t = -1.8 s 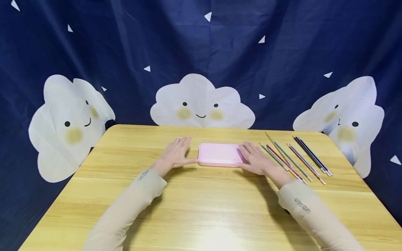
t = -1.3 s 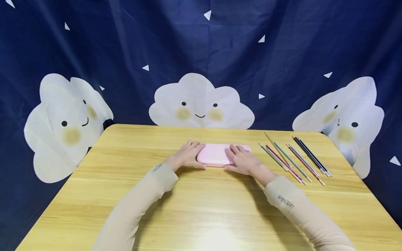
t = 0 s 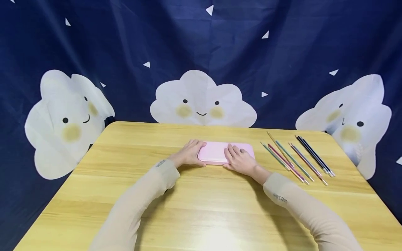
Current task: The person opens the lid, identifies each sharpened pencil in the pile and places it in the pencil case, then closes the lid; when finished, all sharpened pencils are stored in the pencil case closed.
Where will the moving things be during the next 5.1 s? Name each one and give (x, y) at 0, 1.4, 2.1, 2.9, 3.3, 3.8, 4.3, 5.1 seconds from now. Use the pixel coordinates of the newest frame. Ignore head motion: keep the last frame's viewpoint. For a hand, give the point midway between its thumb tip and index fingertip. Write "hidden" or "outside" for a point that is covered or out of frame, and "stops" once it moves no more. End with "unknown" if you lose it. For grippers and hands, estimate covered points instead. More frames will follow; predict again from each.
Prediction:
right hand: (223, 157) (253, 129) (248, 144) (249, 151) (250, 150) (273, 149) (301, 154) (315, 160)

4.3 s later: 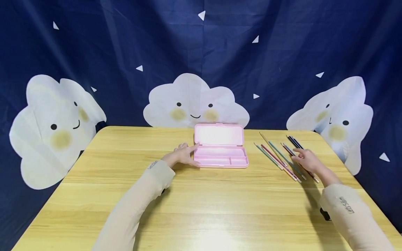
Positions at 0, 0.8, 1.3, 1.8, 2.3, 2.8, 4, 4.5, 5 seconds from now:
dark navy pencil: (301, 153) (302, 153) (300, 152) (298, 151) (290, 149) (271, 147) (225, 151) (221, 154) hidden
right hand: (292, 153) (306, 159) unknown

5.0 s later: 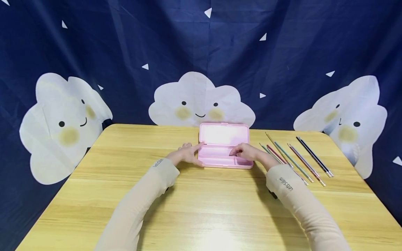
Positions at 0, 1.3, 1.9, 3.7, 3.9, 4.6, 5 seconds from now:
dark navy pencil: (315, 156) (315, 156) (315, 156) (316, 157) (314, 156) (289, 152) (266, 153)
right hand: (232, 156) (266, 152) (296, 153) (322, 163) (320, 162) (293, 156) (272, 157)

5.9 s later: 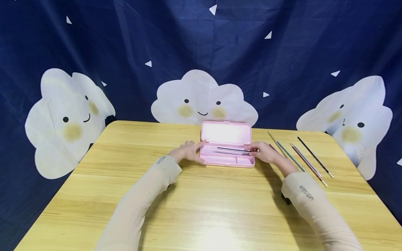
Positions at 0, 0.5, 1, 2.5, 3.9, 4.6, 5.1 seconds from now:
dark navy pencil: (238, 150) (229, 151) (227, 153) stops
right hand: (248, 153) (241, 153) (236, 154) (261, 152) (307, 160) (310, 165) (311, 165)

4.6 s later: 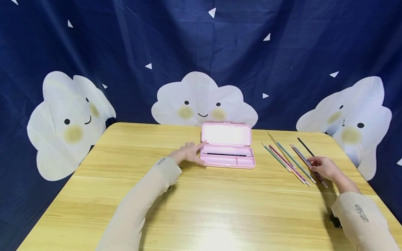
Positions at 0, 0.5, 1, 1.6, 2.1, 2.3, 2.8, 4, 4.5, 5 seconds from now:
light blue pencil: (307, 161) (307, 161) (306, 159) (289, 153) (274, 153) (266, 149) (253, 149) (230, 149) (226, 152) (225, 153)
right hand: (310, 165) (311, 166) (306, 160) (290, 154) (274, 152) (267, 152) (255, 152) (234, 151) (231, 153) (230, 153)

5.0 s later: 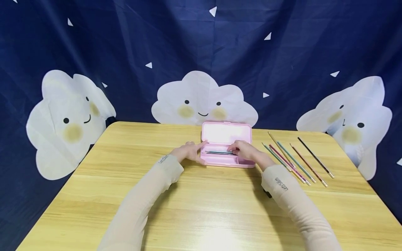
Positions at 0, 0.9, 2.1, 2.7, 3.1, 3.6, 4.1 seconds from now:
red pencil: (308, 165) (308, 165) (308, 165) (308, 165) (308, 165) (306, 164) (289, 154)
right hand: (230, 153) (248, 150) (293, 154) (305, 161) (307, 166) (306, 166) (289, 157)

